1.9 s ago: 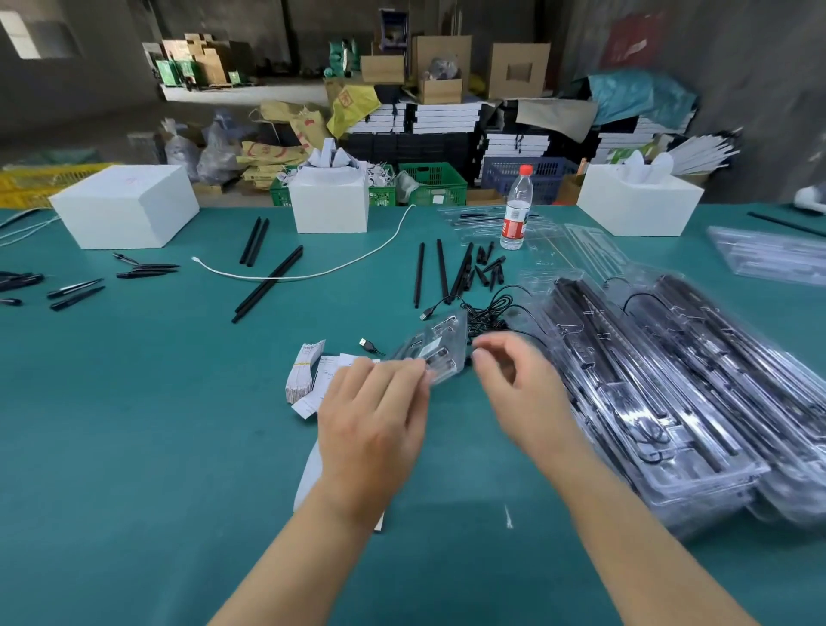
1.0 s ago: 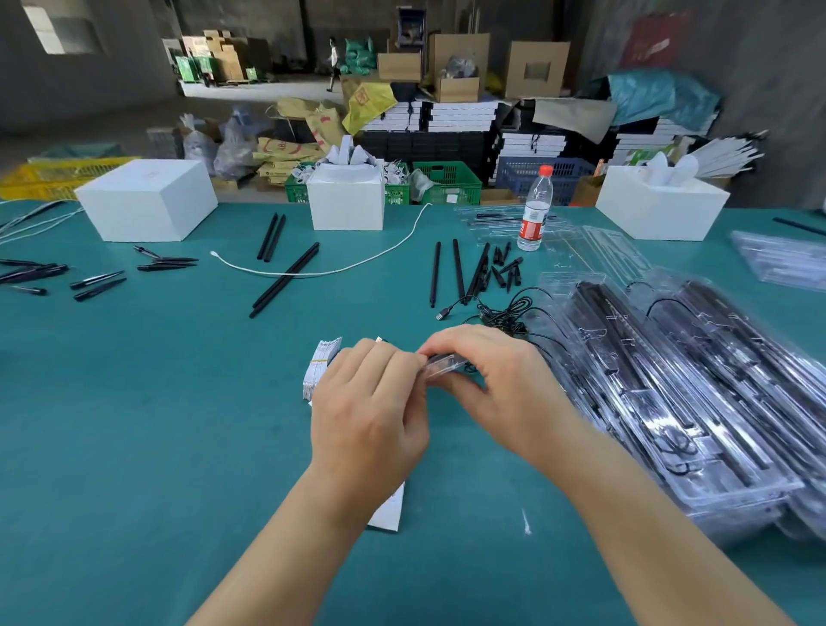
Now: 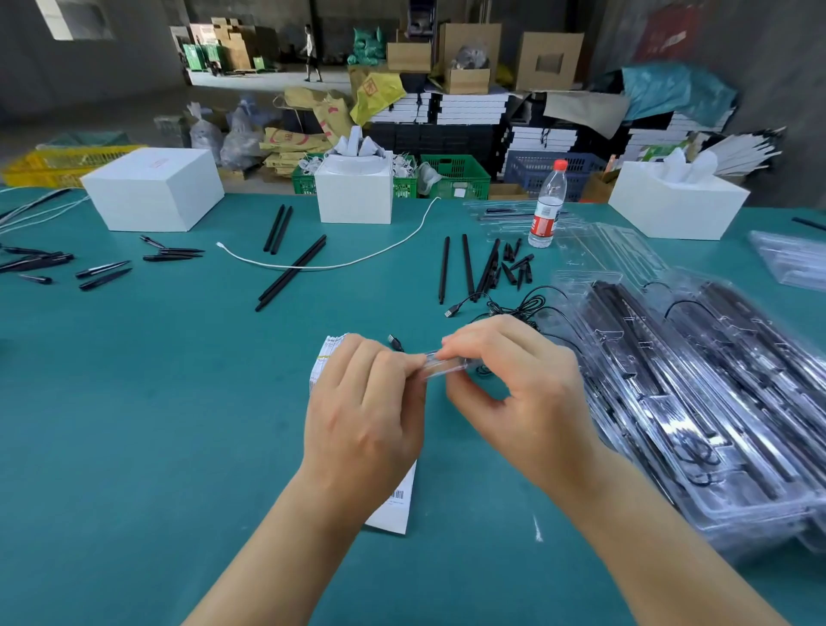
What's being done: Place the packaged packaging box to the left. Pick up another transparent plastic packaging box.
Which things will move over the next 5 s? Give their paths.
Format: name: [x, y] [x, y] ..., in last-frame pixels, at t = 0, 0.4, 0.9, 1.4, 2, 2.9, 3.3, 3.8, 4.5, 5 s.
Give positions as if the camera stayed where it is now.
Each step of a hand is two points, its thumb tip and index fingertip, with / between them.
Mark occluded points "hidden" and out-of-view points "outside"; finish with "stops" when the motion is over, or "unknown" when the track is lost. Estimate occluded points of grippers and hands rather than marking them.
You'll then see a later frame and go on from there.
clear plastic package of black rods with white label: [439, 367] [438, 371] [439, 377] [421, 371] [324, 356] [119, 414] [104, 420] [97, 411] stops
clear plastic package of black rods: [681, 391] [681, 391] [681, 391] [681, 391] [681, 391] [681, 391] [681, 391] [660, 387] [517, 350] [516, 352]
black coiled data cable: hidden hidden hidden hidden hidden hidden hidden hidden [475, 333] [394, 275]
left hand: [411, 349]/[406, 364] [411, 357]/[412, 374] [410, 354]/[399, 382] [403, 346]/[391, 370] [233, 334]/[237, 351] [70, 503]/[4, 521] [179, 443]/[160, 412] [176, 424]/[178, 395] [413, 371]/[397, 328] [366, 315]/[370, 325]
right hand: [460, 354]/[448, 349] [460, 356]/[449, 352] [457, 359]/[439, 360] [436, 343]/[418, 352] [498, 407]/[499, 387] [502, 461]/[508, 438] [566, 386]/[572, 365] [617, 404]/[624, 358] [533, 416]/[511, 346] [547, 431]/[523, 353]

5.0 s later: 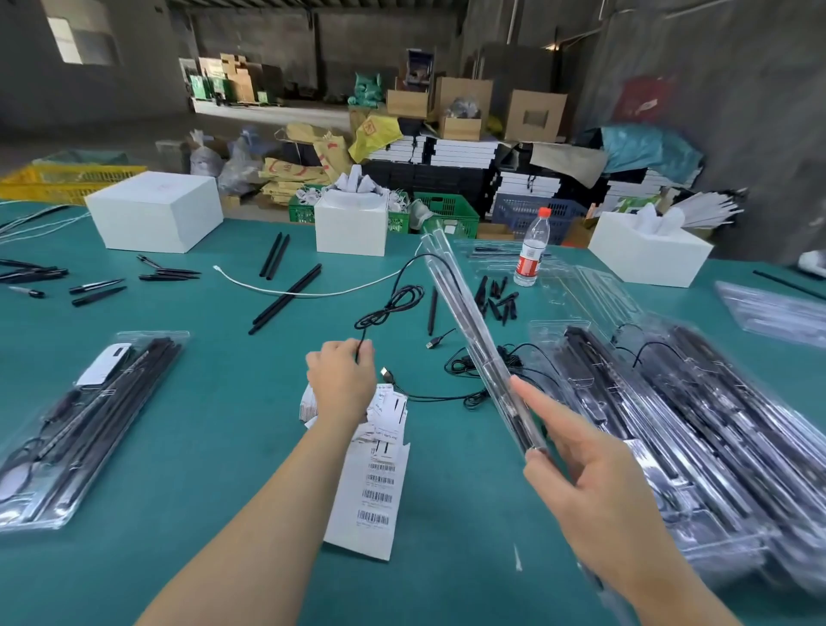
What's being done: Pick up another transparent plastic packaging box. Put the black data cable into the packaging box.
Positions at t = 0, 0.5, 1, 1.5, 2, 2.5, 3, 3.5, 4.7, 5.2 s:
clear plastic package of black rods: [501, 381] [491, 426] [499, 491] [483, 472] stops
black coiled data cable: [391, 306] [381, 384] [331, 414] [333, 387] [358, 383] [356, 384] [361, 389] [349, 400] [351, 386] [376, 398]
left hand: [360, 342]/[363, 352] [333, 383]/[337, 386] [293, 399]/[299, 410] [302, 380]/[318, 385] [348, 413]/[360, 396] [348, 423]/[364, 400] [317, 403]/[320, 398] [353, 420]/[352, 412] [366, 412]/[377, 415] [367, 419]/[380, 416]
right hand: [527, 456]/[506, 382] [503, 498]/[475, 437] [427, 537]/[442, 499] [349, 405]/[353, 409] [372, 396]/[367, 403] [365, 401]/[360, 405] [375, 407]/[365, 405] [366, 418]/[355, 421] [376, 420]/[362, 410] [402, 440]/[402, 439]

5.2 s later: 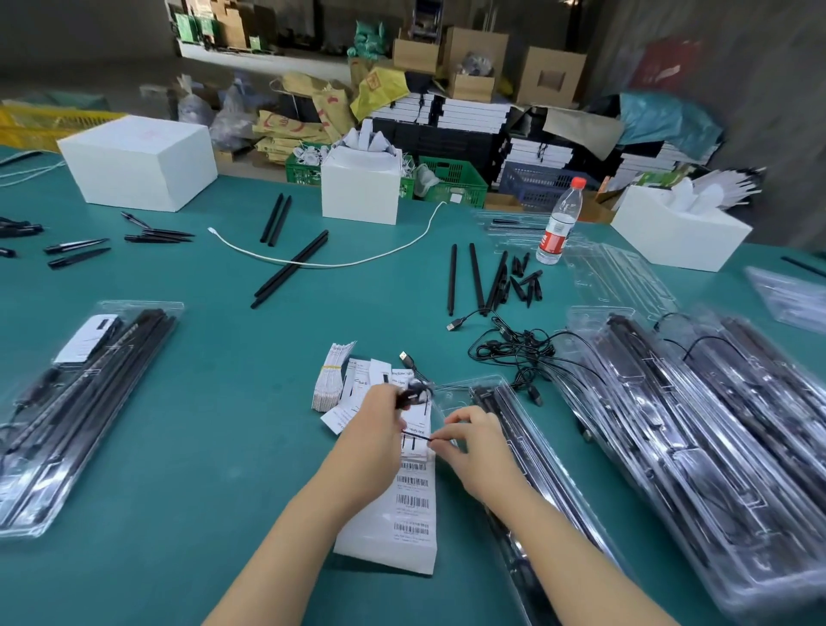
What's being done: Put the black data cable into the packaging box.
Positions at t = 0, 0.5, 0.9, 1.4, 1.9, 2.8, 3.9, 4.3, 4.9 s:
clear plastic package of black rods: [524, 484] [524, 484] [530, 496] [536, 500] [541, 501] stops
black coiled data cable: [410, 398] [438, 442] [432, 421] [451, 438] [454, 446] [471, 440] [463, 430] [460, 424] [460, 424]
left hand: [392, 415]/[408, 413] [423, 444]/[413, 441] [428, 429]/[415, 439] [449, 434]/[452, 448] [449, 433]/[458, 434] [457, 439]/[458, 449] [466, 422]/[442, 401] [461, 446]/[450, 413] [459, 391]/[437, 386]
right hand: [429, 437]/[428, 435] [439, 439]/[435, 435] [449, 460]/[465, 408] [469, 447]/[471, 407] [471, 445]/[476, 406] [464, 450]/[472, 408] [447, 472]/[464, 422] [462, 484]/[472, 425] [465, 482]/[470, 424]

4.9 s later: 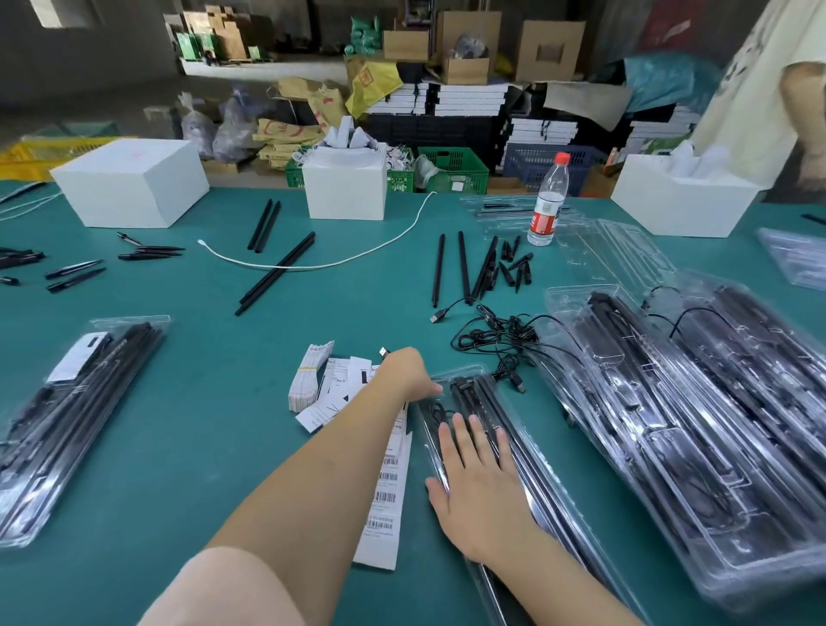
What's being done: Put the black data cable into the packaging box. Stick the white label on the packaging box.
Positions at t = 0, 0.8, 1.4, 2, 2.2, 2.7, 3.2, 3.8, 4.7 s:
white printed label card: hidden [390, 389] [384, 376] [416, 430] [417, 431] [418, 433] [419, 433] [418, 431] [439, 430]
left hand: [438, 383]/[411, 380] [399, 399]/[354, 389] [390, 392]/[376, 396] [397, 435]/[390, 432] [399, 433]/[393, 430] [405, 432]/[403, 436] [399, 433]/[410, 421] [398, 429]/[397, 420] [426, 423]/[438, 418]
right hand: [434, 474]/[445, 415] [428, 480]/[446, 421] [433, 473]/[448, 416] [443, 453]/[450, 412] [446, 453]/[450, 412] [444, 454]/[455, 412] [447, 454]/[454, 414] [444, 456]/[454, 416] [451, 454]/[451, 414]

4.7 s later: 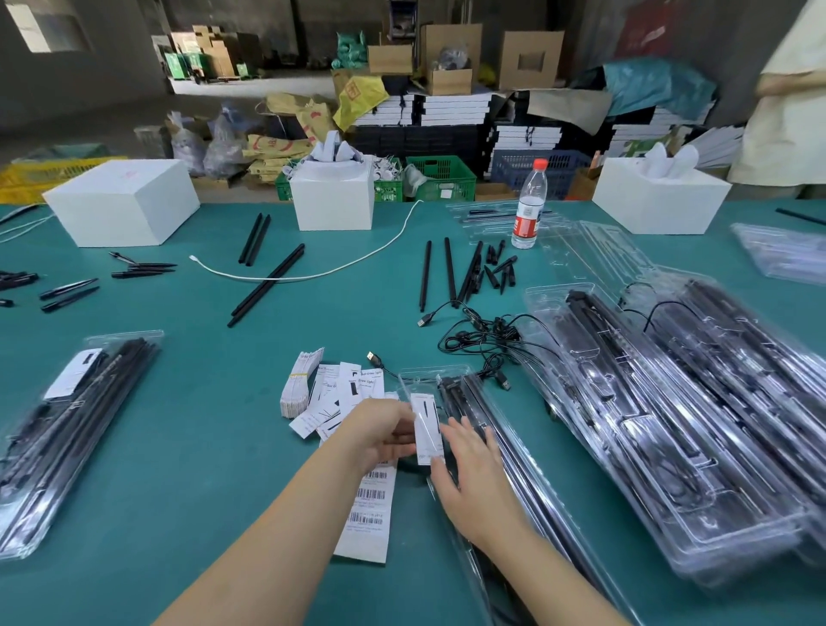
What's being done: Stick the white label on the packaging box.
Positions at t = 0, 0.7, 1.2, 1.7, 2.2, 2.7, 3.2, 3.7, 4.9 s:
clear plastic package of black rods: [501, 488] [501, 488] [500, 486] [502, 481] [501, 474] [474, 480] [470, 475] [471, 478] [436, 420]
white printed label card: [426, 428] [432, 423] [428, 424] [428, 426] [427, 418] [402, 440] [406, 448] [406, 449] [351, 379]
left hand: [413, 422]/[425, 418] [421, 411]/[422, 413] [422, 410]/[401, 424] [423, 396]/[389, 382] [427, 380]/[403, 379] [377, 389]/[371, 391] [373, 393]/[373, 389] [375, 391]/[374, 394] [297, 360]/[331, 367]
right hand: [437, 450]/[437, 412] [431, 458]/[437, 417] [415, 473]/[434, 423] [426, 489]/[438, 441] [435, 496]/[449, 447] [384, 381]/[378, 359] [379, 388]/[375, 385] [376, 389]/[374, 390] [388, 428]/[376, 363]

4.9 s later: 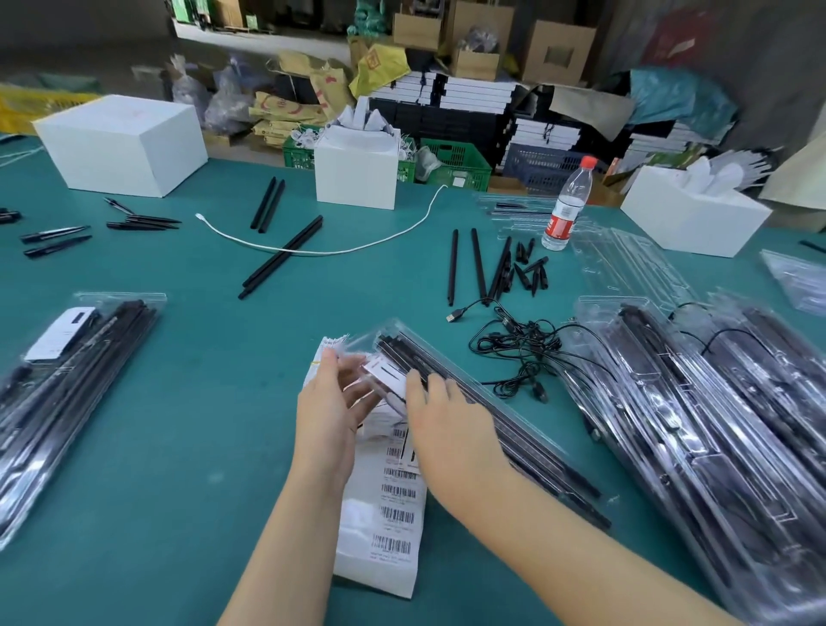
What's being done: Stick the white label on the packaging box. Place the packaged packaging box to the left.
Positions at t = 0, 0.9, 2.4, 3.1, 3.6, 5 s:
clear plastic package of black rods: [478, 432] [493, 383] [469, 418] [501, 430] [493, 431] [493, 431]
black coiled data cable: hidden [523, 250] [475, 331] [498, 350] stops
left hand: [331, 350]/[367, 362] [471, 406]/[469, 392] [447, 405]/[400, 377] [384, 408]/[377, 401] [383, 410]/[373, 403] [358, 541]/[367, 506]
right hand: [425, 436]/[419, 363] [509, 288]/[507, 284] [505, 526]/[493, 501] [566, 473]/[538, 494] [559, 472]/[557, 456] [516, 501]/[513, 486]

